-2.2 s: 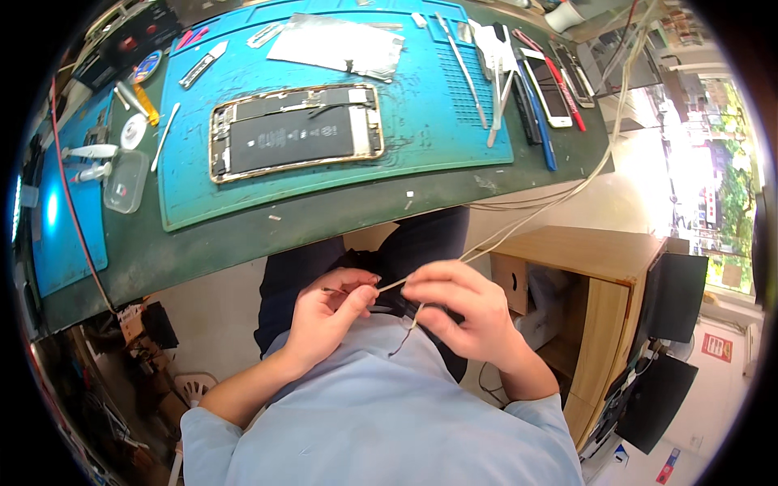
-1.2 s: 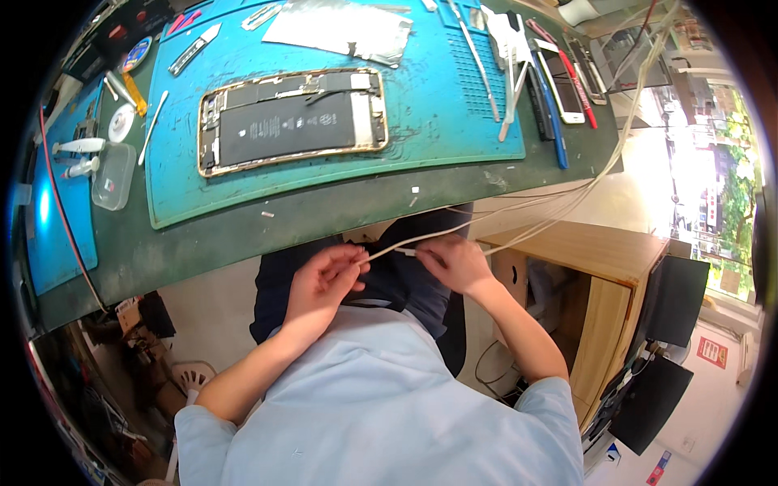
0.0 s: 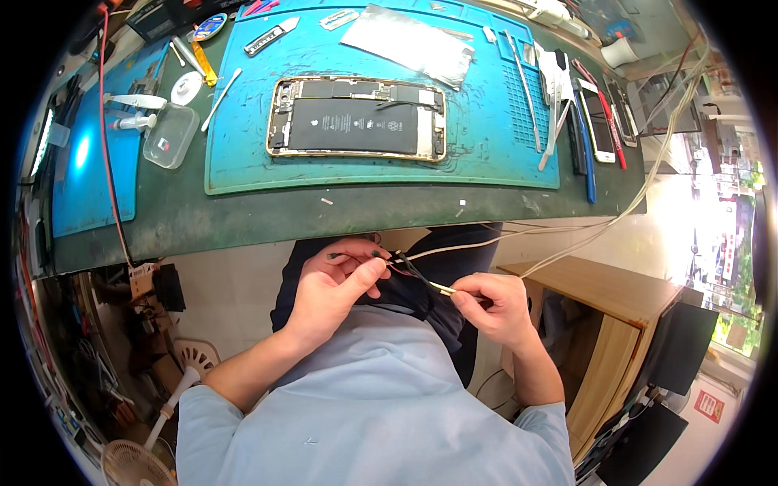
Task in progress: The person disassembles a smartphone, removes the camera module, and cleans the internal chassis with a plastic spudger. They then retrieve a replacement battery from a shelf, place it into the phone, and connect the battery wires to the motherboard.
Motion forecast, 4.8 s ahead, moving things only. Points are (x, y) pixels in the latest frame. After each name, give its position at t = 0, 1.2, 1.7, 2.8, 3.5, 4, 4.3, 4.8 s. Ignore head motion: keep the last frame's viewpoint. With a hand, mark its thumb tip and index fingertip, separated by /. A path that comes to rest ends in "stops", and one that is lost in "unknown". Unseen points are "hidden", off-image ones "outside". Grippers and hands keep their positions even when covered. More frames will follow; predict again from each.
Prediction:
bundle of white power leads with red and black connector ends: (416, 264) (413, 269) (404, 273) (428, 275) (426, 280) (425, 281) (426, 272) (426, 267)
left hand: (377, 265)/(379, 254) (367, 274)/(373, 268) (357, 278)/(364, 270) (369, 269)/(373, 252) (377, 275)/(376, 268) (372, 266)/(368, 262) (359, 257)/(365, 252) (363, 313)/(369, 295)
right hand: (454, 295)/(455, 293) (473, 209)/(477, 197) (480, 215)/(481, 211) (470, 267)/(453, 263) (469, 269)/(452, 267) (471, 273)/(453, 269) (476, 276)/(458, 266) (477, 270)/(459, 262)

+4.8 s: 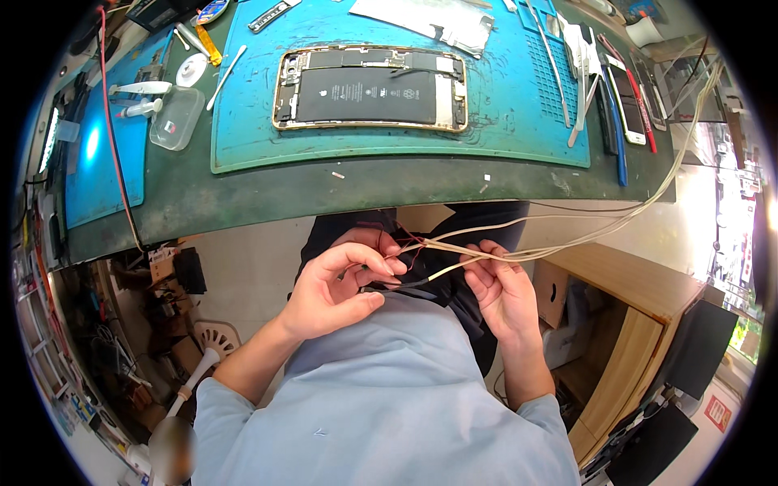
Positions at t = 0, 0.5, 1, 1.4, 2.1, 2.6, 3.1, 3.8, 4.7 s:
bundle of white power leads with red and black connector ends: (447, 248) (445, 246) (446, 245) (443, 243) (441, 250) (444, 262) (447, 262) (455, 275) (400, 184)
left hand: (379, 296)/(385, 277) (373, 288)/(381, 271) (385, 286)/(388, 271) (376, 278)/(380, 265) (363, 264)/(376, 236) (398, 268)/(407, 256) (395, 250)/(401, 249) (426, 311)/(438, 300) (371, 187)/(372, 122)
right hand: (502, 253)/(483, 244) (501, 252)/(483, 244) (502, 252)/(483, 243) (502, 251)/(483, 242) (501, 254)/(482, 246) (491, 261)/(476, 253) (492, 263)/(476, 256) (467, 336)/(476, 295) (418, 175)/(406, 140)

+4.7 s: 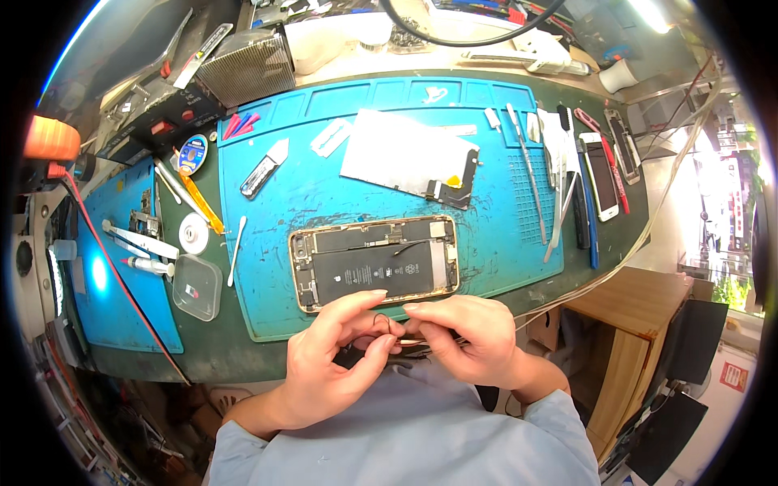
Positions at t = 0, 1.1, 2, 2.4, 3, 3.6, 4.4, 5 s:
bundle of white power leads with red and black connector ends: (411, 340) (402, 336) (414, 324) (422, 329) (429, 336) (430, 320) (443, 307) (446, 313)
left hand: (388, 339)/(381, 291) (374, 340)/(374, 309) (372, 336)/(379, 306) (396, 339)/(402, 327) (396, 327)/(400, 319) (389, 324)/(407, 292) (421, 327)/(416, 268) (422, 324)/(417, 273)
right hand: (422, 325)/(412, 308) (414, 313)/(417, 306) (424, 309)/(432, 299) (436, 323)/(444, 311) (441, 343)/(429, 303) (445, 318)/(424, 301) (467, 281)/(437, 267) (462, 295)/(445, 271)

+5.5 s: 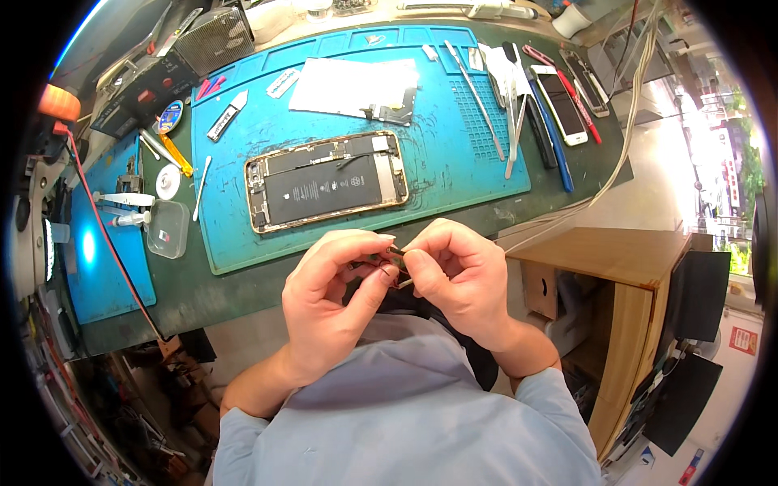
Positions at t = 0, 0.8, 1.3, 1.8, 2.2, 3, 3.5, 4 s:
bundle of white power leads with red and black connector ends: (400, 264) (407, 271) (405, 276) (405, 276) (405, 277) (406, 274) (408, 282) (496, 301)
left hand: (386, 276)/(384, 239) (394, 285)/(398, 253) (387, 278)/(395, 262) (388, 276)/(399, 265) (388, 277)/(399, 266) (390, 275)/(400, 264) (388, 284)/(397, 267) (397, 330)/(403, 316)
right hand: (406, 257)/(406, 256) (413, 275)/(424, 273) (414, 277)/(424, 274) (414, 276)/(424, 273) (413, 278)/(425, 277) (413, 278)/(427, 276) (401, 299)/(418, 274) (486, 322)/(485, 307)

